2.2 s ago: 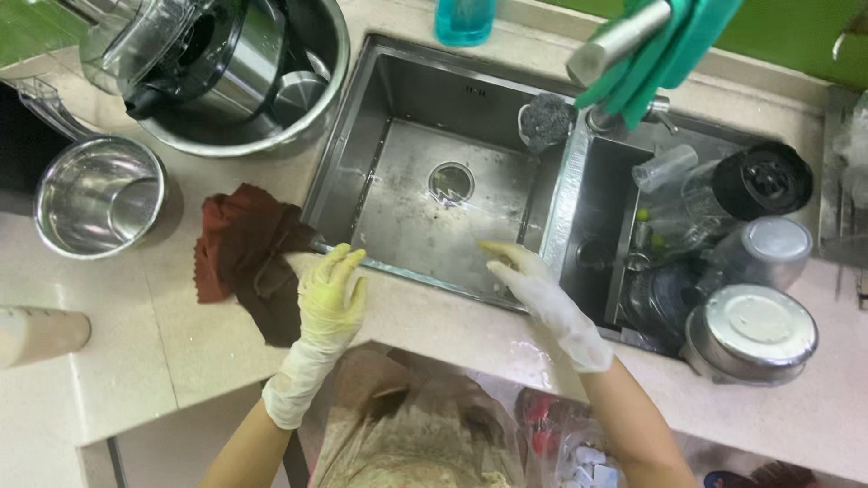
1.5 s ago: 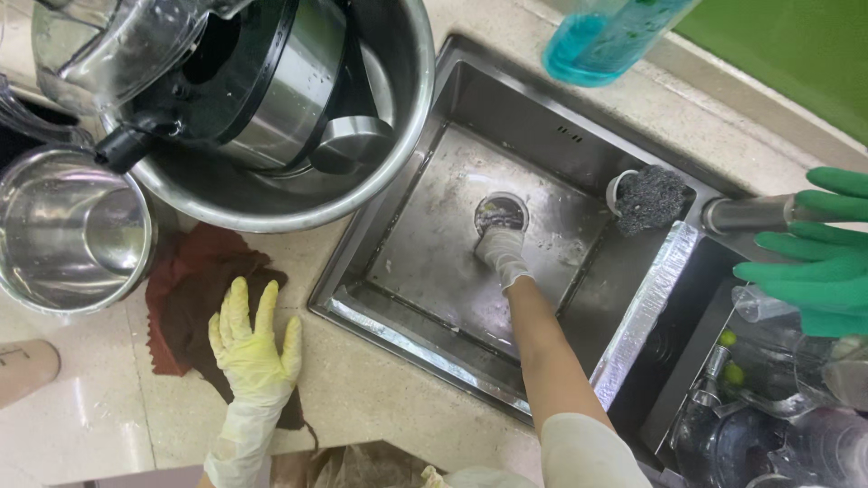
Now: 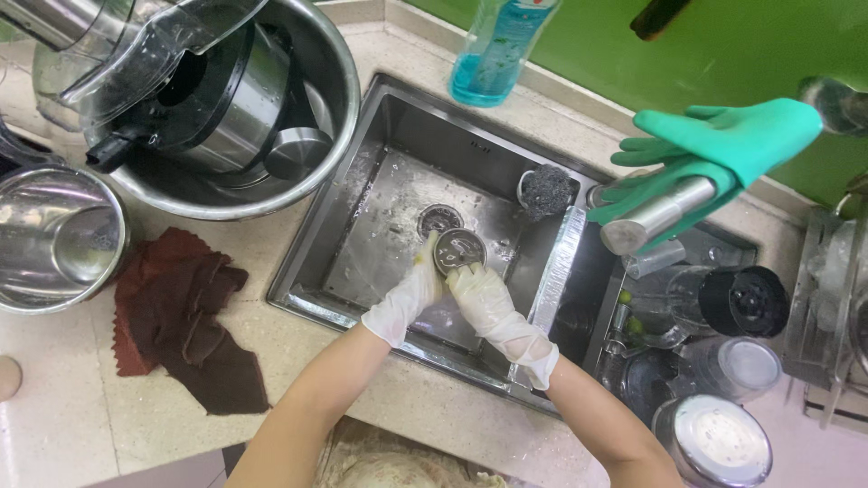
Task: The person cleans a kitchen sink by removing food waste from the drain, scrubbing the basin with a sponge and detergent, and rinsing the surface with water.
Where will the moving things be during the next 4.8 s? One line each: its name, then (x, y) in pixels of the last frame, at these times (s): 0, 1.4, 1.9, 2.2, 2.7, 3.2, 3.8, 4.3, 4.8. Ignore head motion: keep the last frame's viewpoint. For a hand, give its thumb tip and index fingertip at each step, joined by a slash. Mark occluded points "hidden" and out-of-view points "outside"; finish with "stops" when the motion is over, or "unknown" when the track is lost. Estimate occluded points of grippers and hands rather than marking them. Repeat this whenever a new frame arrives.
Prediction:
round metal drain strainer basket: (458, 252) (455, 279) (450, 290) (446, 279) (450, 278) (453, 265) (407, 226) (383, 233) (395, 240)
clump of brownish food waste: hidden hidden hidden hidden (449, 276) (461, 280) (475, 301) (524, 357) outside
left hand: (434, 229)/(462, 239) (439, 242)/(460, 263) (437, 284)/(446, 264) (435, 279)/(444, 262) (446, 246)/(458, 259) (437, 241)/(454, 256) (411, 215)/(394, 197) (412, 260)/(402, 230) (422, 269)/(422, 238)
right hand: (461, 286)/(458, 281) (472, 276)/(478, 273) (473, 286)/(482, 292) (446, 284)/(457, 286) (438, 301)/(443, 296) (471, 289)/(470, 291) (490, 305)/(486, 311) (536, 375)/(533, 372) outside

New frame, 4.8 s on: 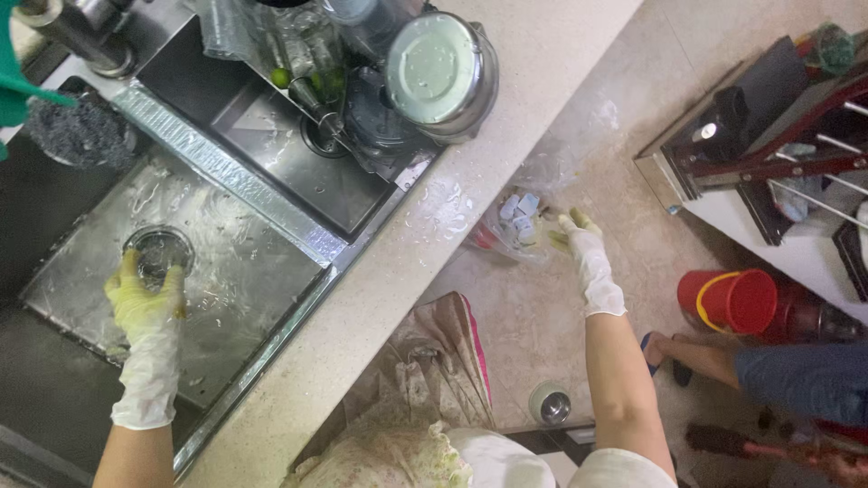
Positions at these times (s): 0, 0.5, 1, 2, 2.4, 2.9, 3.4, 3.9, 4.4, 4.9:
round metal drain strainer basket: (159, 255) (121, 221) (121, 221) (58, 232) (33, 246) stops
steel wool scourer: (75, 129) (75, 129) (75, 129) (75, 129) (75, 129) (75, 129) outside outside outside outside
dark brown scouring pad: hidden hidden hidden hidden hidden hidden hidden outside (18, 168) (99, 278)
left hand: (181, 273)/(136, 252) (148, 327)/(96, 310) (5, 461)/outside (39, 410)/outside (41, 407)/outside (42, 394)/outside (59, 382)/outside outside outside outside
right hand: (564, 219)/(567, 213) (370, 198)/(356, 181) (70, 244)/(50, 219) (102, 258)/(84, 226) (45, 83)/(55, 77) (24, 173)/outside outside (58, 274)/outside (58, 122)/(17, 103) (132, 228)/(112, 222)

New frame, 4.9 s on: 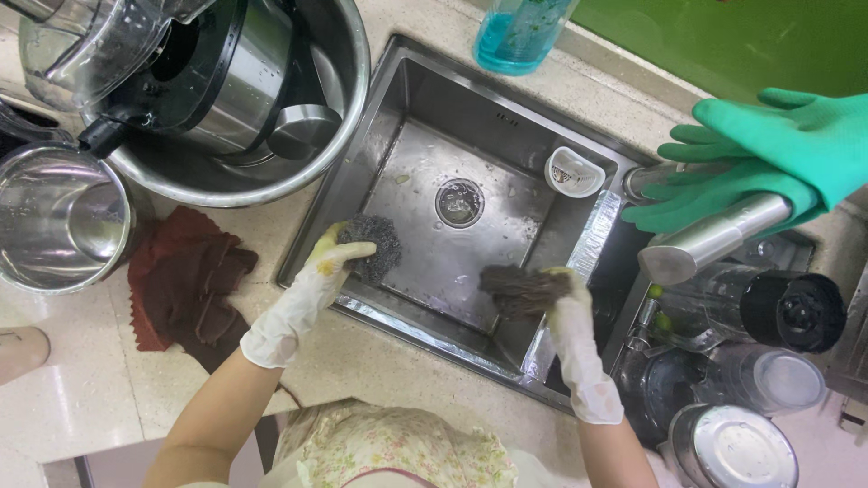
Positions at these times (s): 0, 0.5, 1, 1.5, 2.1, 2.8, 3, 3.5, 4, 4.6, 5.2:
steel wool scourer: (370, 247) (508, 227) (569, 202) (573, 163) stops
dark brown scouring pad: (523, 289) (464, 318) (464, 318) (464, 318) (481, 280) (428, 249) (464, 248) (387, 249) (423, 203) (452, 208) (471, 142)
left hand: (368, 248)/(362, 222) (509, 223)/(498, 202) (570, 213)/(556, 200) (485, 256)/(484, 241) (368, 240)/(370, 212) (369, 232)/(372, 209) (368, 231)/(370, 208) (354, 224)/(363, 196) (361, 236)/(372, 211) stops
right hand: (546, 283)/(544, 271) (664, 238)/(668, 231) (687, 232)/(695, 222) (638, 240)/(666, 223) (473, 279)/(469, 265) (447, 265)/(452, 250) (475, 263)/(478, 250) (405, 272)/(385, 254) (429, 182)/(418, 193) (463, 218)/(467, 202) (456, 155)/(471, 146)

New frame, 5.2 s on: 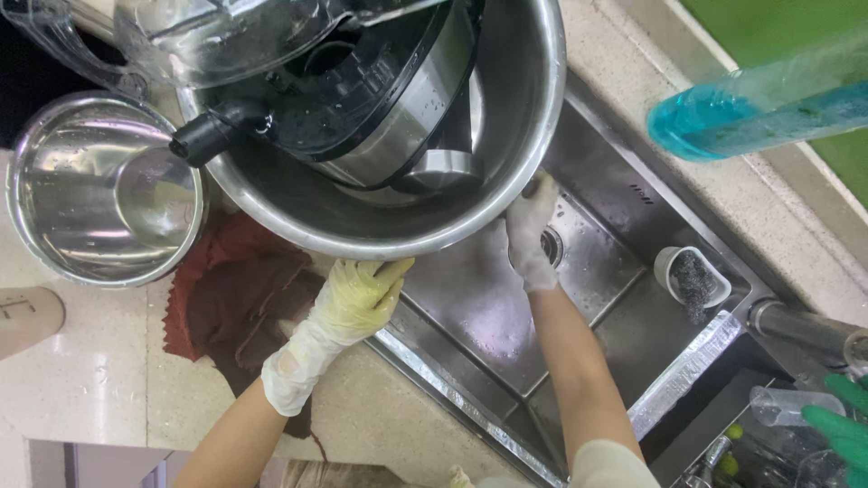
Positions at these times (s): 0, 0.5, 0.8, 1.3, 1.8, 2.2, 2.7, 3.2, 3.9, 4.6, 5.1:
dark brown scouring pad: (533, 187) (514, 193) (416, 289) (526, 212) (446, 277) (510, 261) (598, 238) (588, 262) (531, 268) (488, 315) (471, 335)
left hand: (395, 282)/(410, 257) (392, 284)/(404, 262) (389, 289)/(400, 264) (387, 297)/(399, 275) (380, 296)/(391, 270) (375, 310)/(388, 284) (376, 295)/(384, 269) (375, 295)/(384, 271) (375, 297)/(385, 273) (382, 294)/(392, 269) (372, 300)/(383, 275)
right hand: (507, 183)/(527, 173) (483, 183)/(489, 176) (425, 298)/(422, 269) (521, 216)/(536, 198) (470, 295)/(449, 271) (474, 210)/(492, 188) (592, 245)/(613, 234) (578, 263)/(597, 247) (507, 275)/(529, 263) (473, 305)/(490, 283) (515, 237)/(555, 221)

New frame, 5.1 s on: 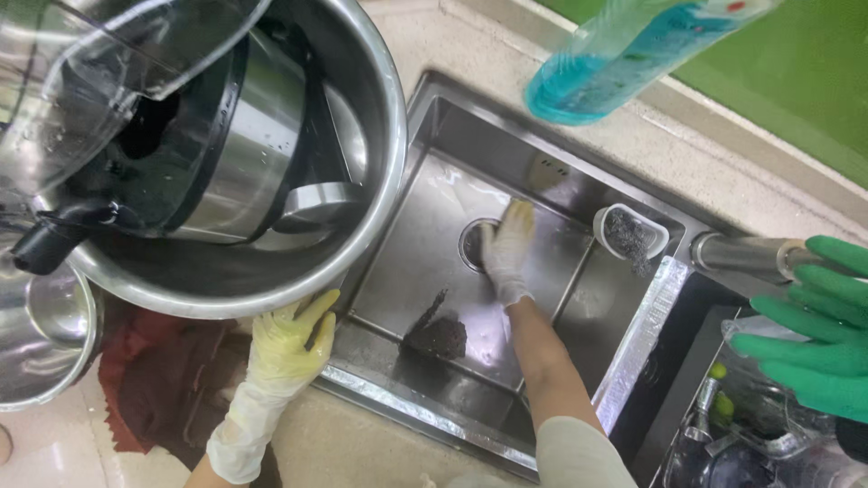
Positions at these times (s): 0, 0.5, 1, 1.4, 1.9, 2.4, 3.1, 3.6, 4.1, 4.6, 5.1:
round metal drain strainer basket: (475, 244) (475, 244) (482, 244) (489, 238) (494, 246) (540, 285) (450, 263) (436, 254) (464, 354) outside outside
left hand: (330, 319)/(336, 292) (334, 311)/(337, 285) (337, 313)/(341, 286) (337, 311)/(342, 286) (345, 311)/(350, 285) (507, 258)/(500, 222) (414, 245)/(416, 224) (410, 239)/(411, 217) (422, 317)/(429, 283) outside outside
right hand: (483, 224)/(519, 200) (520, 187)/(564, 197) (499, 250)/(491, 230) (483, 269)/(482, 243) (499, 256)/(499, 252) (543, 292)/(537, 276) (489, 228)/(486, 221) (501, 224)/(508, 227) (493, 277)/(443, 268) outside outside/(639, 470)

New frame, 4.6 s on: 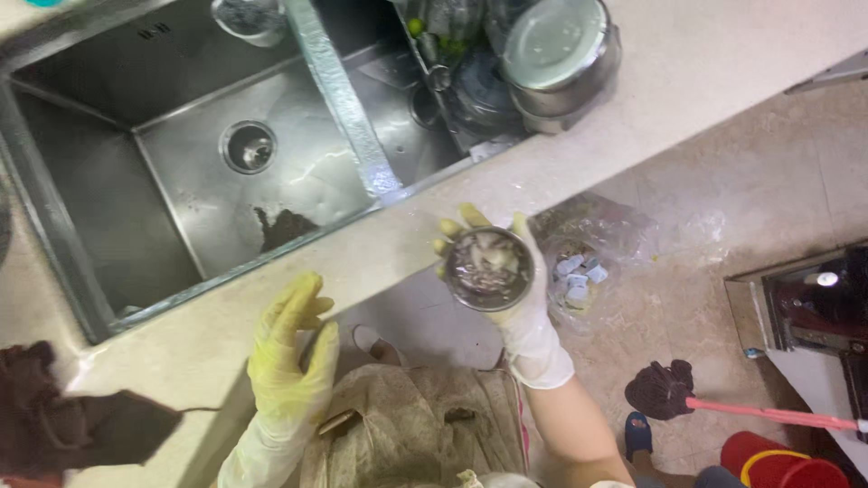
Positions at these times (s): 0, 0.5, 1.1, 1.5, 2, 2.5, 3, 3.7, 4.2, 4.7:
round metal drain strainer basket: (487, 267) (549, 259) (548, 245) (546, 247) (489, 298) (298, 266) (307, 175) (171, 156) (249, 132) (282, 123)
left hand: (335, 326)/(312, 281) (471, 340)/(470, 301) (466, 333)/(466, 303) (449, 331)/(450, 302) (442, 387)/(407, 321) (221, 385)/(172, 346) (125, 446)/(57, 437) (214, 259)/(200, 223) (270, 189)/(258, 134) (283, 161)/(286, 140)
right hand: (525, 216)/(466, 209) (554, 248)/(554, 234) (527, 247)/(562, 224) (546, 236)/(558, 229) (527, 253)/(460, 270) (297, 284)/(295, 264) (317, 182)/(336, 171) (224, 124)/(227, 114) (262, 156)/(260, 153) (270, 140)/(269, 128)

